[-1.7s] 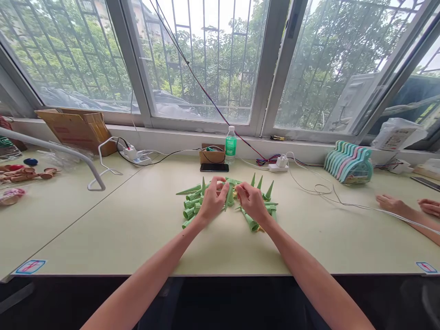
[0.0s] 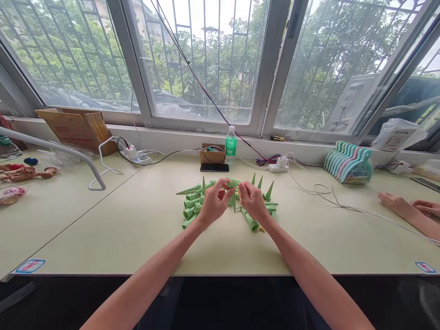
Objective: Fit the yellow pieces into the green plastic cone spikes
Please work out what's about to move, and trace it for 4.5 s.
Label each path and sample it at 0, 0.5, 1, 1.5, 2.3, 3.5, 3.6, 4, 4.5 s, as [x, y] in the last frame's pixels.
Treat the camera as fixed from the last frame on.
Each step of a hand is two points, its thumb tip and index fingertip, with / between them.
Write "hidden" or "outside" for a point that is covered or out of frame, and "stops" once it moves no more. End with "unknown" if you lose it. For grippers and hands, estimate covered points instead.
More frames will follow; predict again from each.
green plastic cone spike: [232, 194] [232, 195] [232, 189] [233, 190] [229, 181] [236, 192] [236, 193] [236, 194] [233, 187]
left hand: [236, 190]/[232, 186] [231, 184]/[228, 181] [228, 179]/[227, 205] [231, 182]/[229, 203] [235, 188]/[229, 194] [235, 185]/[234, 188] [236, 186]/[234, 187] [239, 194]/[233, 186] [238, 192]/[232, 181]

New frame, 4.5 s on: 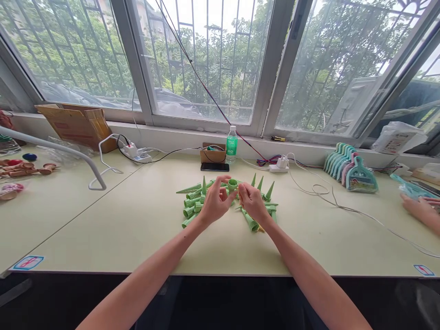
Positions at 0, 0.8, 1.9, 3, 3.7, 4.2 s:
green plastic cone spike: [233, 187] [233, 187] [236, 183] [237, 187] [238, 195] [236, 188]
left hand: [238, 192]/[232, 180] [230, 182]/[232, 204] [240, 193]/[236, 198] [235, 191]/[235, 180] [238, 187]/[231, 198] [242, 196]/[239, 189]

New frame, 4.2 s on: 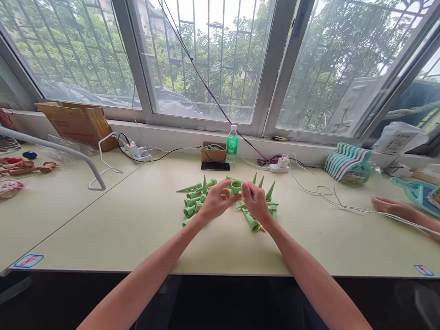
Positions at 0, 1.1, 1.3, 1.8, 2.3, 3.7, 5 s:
left hand: [242, 196]/[239, 188] [234, 182]/[226, 195] [235, 183]/[228, 195] [239, 190]/[232, 194] [239, 192]/[236, 192] [234, 181]/[233, 188] [238, 193]/[233, 189]

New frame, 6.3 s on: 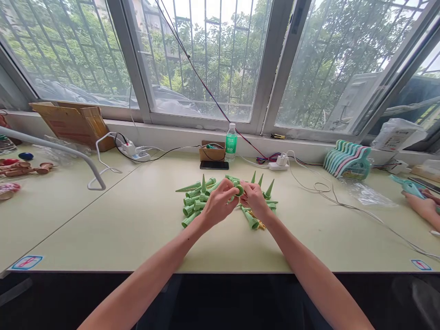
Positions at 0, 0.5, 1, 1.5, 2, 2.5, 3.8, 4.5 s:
left hand: [236, 195]/[239, 197] [238, 195]/[237, 188] [235, 185]/[225, 199] [240, 192]/[233, 196] [236, 193]/[241, 187] [235, 182]/[231, 196] [240, 192]/[237, 187] [231, 179]/[232, 195]

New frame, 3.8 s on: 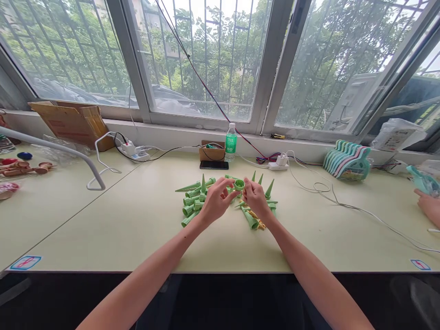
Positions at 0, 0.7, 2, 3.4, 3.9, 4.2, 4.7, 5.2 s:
left hand: [240, 191]/[237, 187] [230, 179]/[232, 194] [235, 181]/[237, 201] [243, 194]/[239, 193] [242, 195]/[242, 188] [240, 195]/[244, 187] [237, 191]/[244, 184] [240, 189]/[233, 180]

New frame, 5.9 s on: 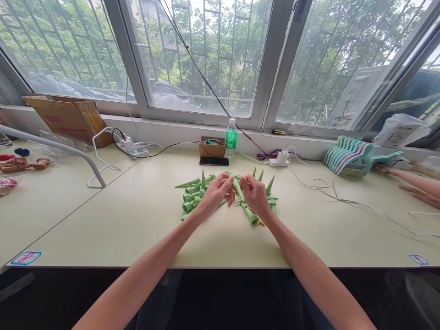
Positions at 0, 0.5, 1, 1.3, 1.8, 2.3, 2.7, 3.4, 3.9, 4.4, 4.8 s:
left hand: [235, 177]/[234, 182] [239, 182]/[229, 181] [239, 185]/[232, 184] [240, 186]/[231, 184] [240, 186]/[231, 184] [239, 186]/[232, 184] [242, 191]/[233, 188] [242, 191]/[235, 188] [243, 192]/[236, 187] [241, 190]/[232, 186] [240, 186]/[230, 187]

